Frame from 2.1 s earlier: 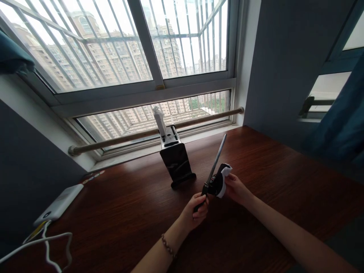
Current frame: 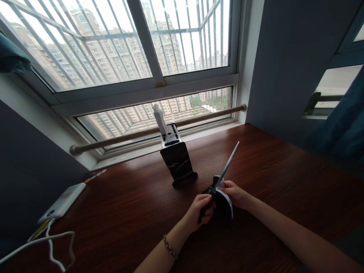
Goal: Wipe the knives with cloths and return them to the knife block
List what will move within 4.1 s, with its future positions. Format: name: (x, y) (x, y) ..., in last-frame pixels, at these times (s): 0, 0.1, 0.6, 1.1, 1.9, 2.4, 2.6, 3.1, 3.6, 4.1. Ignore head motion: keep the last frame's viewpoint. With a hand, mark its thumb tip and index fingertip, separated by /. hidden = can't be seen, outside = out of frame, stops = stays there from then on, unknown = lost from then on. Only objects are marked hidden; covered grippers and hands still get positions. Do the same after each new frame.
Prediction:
black and white cloth: (222, 197) (222, 195) (215, 194) (220, 194) (223, 185) (220, 194) stops
left hand: (211, 195)/(214, 205) (213, 198)/(213, 206) (213, 196)/(219, 211) (216, 197)/(216, 204) (206, 192)/(212, 201) stops
right hand: (218, 189)/(214, 190) (218, 188)/(214, 189) (218, 190)/(214, 188) (217, 187)/(217, 184) (222, 180)/(219, 179) (218, 190)/(215, 187) stops

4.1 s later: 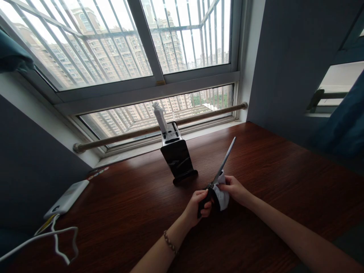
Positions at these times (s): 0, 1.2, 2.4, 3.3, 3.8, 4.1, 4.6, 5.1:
honing steel with black handle: (217, 177) (220, 180) (225, 179) (220, 180) (223, 181) (225, 177) (223, 178) (217, 177)
black and white cloth: (220, 192) (220, 194) (217, 189) (219, 190) (218, 189) (218, 184) (222, 183) (219, 195)
left hand: (208, 190)/(212, 200) (209, 193)/(213, 204) (209, 197)/(211, 194) (207, 193)/(211, 205) (212, 195)/(212, 202) (212, 197)/(212, 198) (215, 192)/(214, 200) (207, 190)/(210, 201)
right hand: (217, 187)/(215, 185) (218, 190)/(214, 185) (216, 189)/(215, 185) (218, 189)/(216, 188) (219, 191)/(217, 187) (219, 186)/(219, 184) (222, 180)/(221, 179) (217, 191)/(214, 188)

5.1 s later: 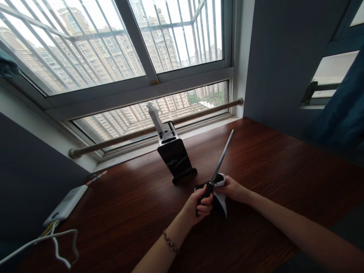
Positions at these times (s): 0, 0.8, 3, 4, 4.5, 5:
honing steel with black handle: (215, 174) (203, 169) (225, 186) (225, 186) (219, 178) (220, 177)
black and white cloth: (218, 191) (222, 173) (247, 153) (242, 156) (222, 175) (217, 183)
left hand: (206, 187)/(209, 198) (199, 182)/(206, 189) (216, 193)/(220, 208) (219, 196)/(219, 207) (214, 191)/(213, 202) (209, 195)/(209, 192)
right hand: (216, 188)/(213, 186) (225, 165)/(223, 166) (250, 147)/(250, 145) (245, 151)/(247, 150) (223, 170)/(222, 168) (216, 185)/(213, 180)

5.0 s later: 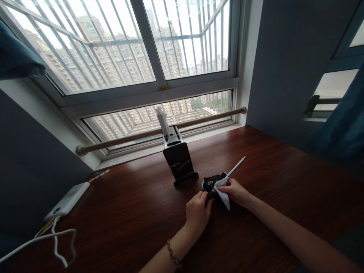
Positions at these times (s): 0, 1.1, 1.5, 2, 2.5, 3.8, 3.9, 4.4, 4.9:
honing steel with black handle: (222, 183) (225, 184) (225, 188) (225, 188) (226, 189) (222, 182) (223, 182) (226, 186) (225, 188)
black and white cloth: (218, 188) (238, 167) (244, 162) (246, 162) (247, 160) (230, 175) (236, 168) (249, 161) (251, 161)
left hand: (210, 199)/(210, 197) (216, 195)/(217, 207) (218, 200)/(216, 209) (217, 200)/(217, 206) (220, 201)/(217, 205) (215, 200)/(214, 202) (214, 201)/(214, 202) (217, 205)/(217, 205) (218, 208)/(217, 206)
right hand: (218, 190)/(215, 185) (238, 160)/(238, 159) (247, 156)/(249, 156) (249, 156)/(250, 156) (251, 154)/(252, 154) (231, 167)/(231, 165) (237, 162)/(238, 160) (251, 154)/(253, 153) (250, 156)/(253, 157)

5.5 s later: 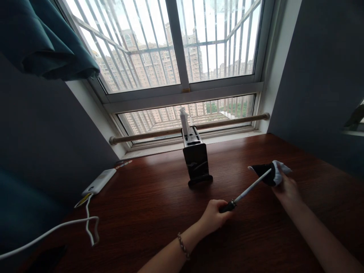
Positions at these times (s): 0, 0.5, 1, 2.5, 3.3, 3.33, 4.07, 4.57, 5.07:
black and white cloth: (271, 173) (242, 189) (234, 196) (255, 178) (264, 175) (264, 175) (268, 174) (266, 174) (258, 177)
left hand: (235, 213)/(233, 215) (234, 207)/(230, 211) (232, 203)/(228, 211) (230, 199)/(233, 210) (232, 202)/(232, 214) (233, 203)/(233, 214) (232, 206)/(231, 215) stops
right hand: (275, 166)/(278, 166) (243, 181)/(242, 181) (234, 194)/(231, 192) (257, 169)/(256, 170) (268, 168)/(270, 168) stops

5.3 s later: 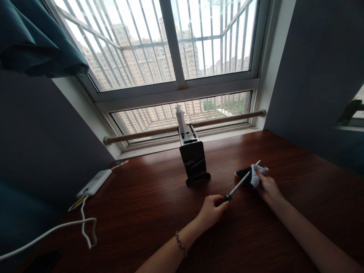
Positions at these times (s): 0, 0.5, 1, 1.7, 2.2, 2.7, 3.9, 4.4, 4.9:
honing steel with black handle: (234, 190) (232, 187) (235, 188) (238, 193) (232, 189) (235, 184) (236, 179) (235, 174) (196, 173)
black and white cloth: (252, 175) (248, 177) (263, 170) (270, 168) (247, 179) (232, 193) hidden (261, 169) (234, 200)
left hand: (230, 202)/(228, 209) (223, 200)/(223, 198) (219, 200)/(219, 194) (226, 198)/(228, 213) (223, 202)/(222, 204) (226, 196)/(225, 205) (220, 190)/(223, 202) (193, 177)/(211, 178) (170, 159)/(170, 154)
right hand: (254, 169)/(255, 169) (250, 171)/(251, 169) (267, 165)/(269, 163) (273, 162)/(276, 161) (249, 173)/(250, 172) (232, 189)/(229, 186) unknown

